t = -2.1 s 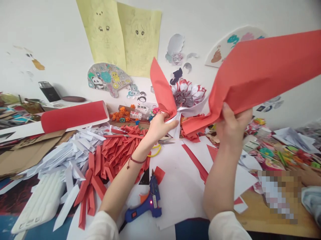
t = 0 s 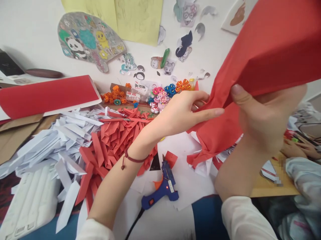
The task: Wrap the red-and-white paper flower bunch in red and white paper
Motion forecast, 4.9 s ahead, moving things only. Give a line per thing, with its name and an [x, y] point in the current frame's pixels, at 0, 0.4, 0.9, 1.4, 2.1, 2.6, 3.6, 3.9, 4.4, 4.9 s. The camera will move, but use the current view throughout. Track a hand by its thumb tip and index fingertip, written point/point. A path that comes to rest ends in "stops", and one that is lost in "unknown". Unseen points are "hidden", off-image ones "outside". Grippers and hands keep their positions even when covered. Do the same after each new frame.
red paper sheet: [271, 50] [284, 9] outside outside [245, 35] [244, 18] [243, 6] [250, 10] [240, 29] [243, 25]
left hand: [229, 107]/[209, 112] [224, 103]/[209, 115] [217, 91]/[213, 116] [210, 97]/[206, 109] [212, 104]/[205, 117] [210, 100]/[204, 113] [211, 95]/[209, 110] [212, 93]/[211, 110] [213, 95]/[206, 111] [217, 98]/[207, 105]
right hand: [232, 92]/[254, 64] [222, 89]/[226, 79] [222, 90]/[223, 80] [224, 82]/[223, 67] [236, 77]/[235, 71] [233, 75]/[225, 71] [225, 80]/[209, 78] [226, 78]/[210, 81] [226, 79]/[213, 82] [225, 77]/[217, 82]

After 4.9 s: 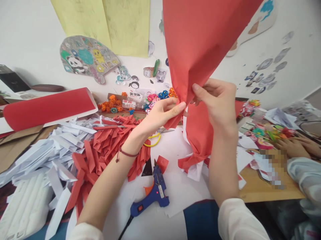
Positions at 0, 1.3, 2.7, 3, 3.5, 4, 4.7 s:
red paper sheet: [198, 43] [273, 42] [241, 57] [234, 18] [202, 58] [179, 56] [158, 40]
left hand: [189, 104]/[185, 110] [175, 97]/[175, 103] [169, 107]/[175, 101] [166, 103]/[172, 98] [181, 95]/[186, 100] [179, 96]/[178, 90] [157, 81]/[158, 79]
right hand: [194, 85]/[190, 90] [230, 73]/[229, 58] [195, 84]/[197, 89] [193, 80]/[200, 72] [201, 80]/[196, 75] [186, 88]/[188, 77] [187, 83]/[162, 94]

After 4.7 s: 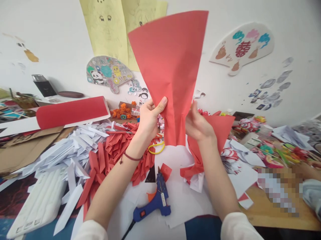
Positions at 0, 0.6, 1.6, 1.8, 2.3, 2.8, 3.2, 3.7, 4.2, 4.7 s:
red paper sheet: [172, 70] [160, 67] [146, 65] [147, 56] [145, 60] [150, 60] [159, 71] [167, 67] [165, 73] [148, 56]
left hand: [169, 98]/[168, 96] [167, 94]/[167, 95] [164, 94]/[159, 94] [168, 96]/[161, 93] [162, 93]/[156, 94] [163, 92]/[158, 93] [165, 96]/[159, 99] [172, 101]/[165, 100] [147, 83]/[144, 81] [158, 101]/[183, 80]
right hand: [192, 101]/[171, 107] [168, 121]/[164, 124] [172, 114]/[166, 105] [172, 113]/[168, 103] [165, 115]/[165, 105] [166, 114]/[162, 111] [165, 122]/[163, 122] [167, 121]/[166, 122] [166, 119]/[165, 121] [177, 111]/[175, 109]

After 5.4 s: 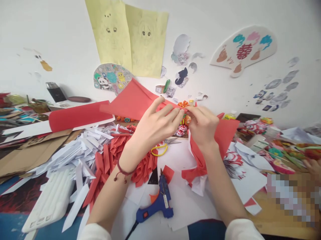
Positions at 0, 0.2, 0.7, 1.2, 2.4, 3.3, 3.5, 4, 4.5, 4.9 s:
red paper sheet: [138, 100] [147, 107] [159, 108] [187, 51] [157, 73] [154, 78] [153, 77] [152, 76] [150, 78] [147, 78]
left hand: [176, 116]/[185, 117] [173, 117]/[176, 128] [139, 102]/[138, 93] [167, 99]/[165, 91] [170, 102]/[163, 105] [152, 93]/[151, 90] [153, 93]/[153, 91] [160, 99]/[158, 95] [163, 102]/[156, 91] [164, 101]/[156, 90]
right hand: [192, 111]/[184, 109] [196, 110]/[186, 109] [194, 113]/[192, 118] [187, 109]/[189, 115] [164, 123]/[166, 127] [164, 124]/[166, 127] [165, 123]/[167, 126] stops

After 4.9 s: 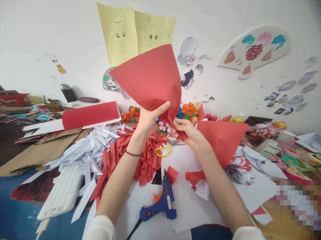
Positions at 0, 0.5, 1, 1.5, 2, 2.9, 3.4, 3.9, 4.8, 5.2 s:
red paper sheet: [154, 80] [155, 85] [152, 79] [153, 84] [153, 83] [150, 85] [155, 84] [156, 89] [166, 79] [161, 85]
left hand: [170, 103]/[162, 92] [169, 102]/[163, 92] [166, 101]/[160, 88] [160, 96]/[155, 83] [159, 96]/[153, 81] [140, 88]/[141, 78] [159, 97]/[153, 84] [107, 85]/[122, 83] [111, 85]/[117, 77] [172, 113]/[172, 94]
right hand: [171, 122]/[172, 126] [173, 121]/[173, 125] [174, 127]/[181, 127] [175, 125]/[181, 127] [175, 123]/[182, 126] [181, 120]/[187, 122] [177, 123]/[184, 122] [186, 117]/[193, 117] [188, 118]/[192, 113] [183, 119]/[187, 116]

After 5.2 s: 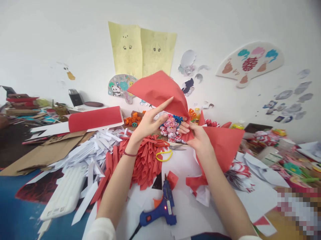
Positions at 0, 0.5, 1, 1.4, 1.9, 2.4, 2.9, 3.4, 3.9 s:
red paper sheet: [163, 93] [170, 88] [159, 94] [161, 96] [160, 81] [199, 79] [181, 76] [201, 69] [194, 97]
left hand: [173, 119]/[173, 102] [123, 96]/[125, 75] [157, 100]/[164, 98] [148, 101]/[160, 98] [183, 130]/[184, 128] [185, 124]/[179, 130] [178, 119]/[178, 121] [185, 125]/[190, 120] [197, 141]/[202, 141]
right hand: [183, 125]/[188, 122] [188, 123]/[195, 119] [181, 125]/[185, 122] [182, 123]/[187, 126] [175, 124]/[179, 125] [177, 124]/[181, 121] [181, 119]/[181, 115] [186, 118]/[185, 127] [227, 145]/[221, 145]

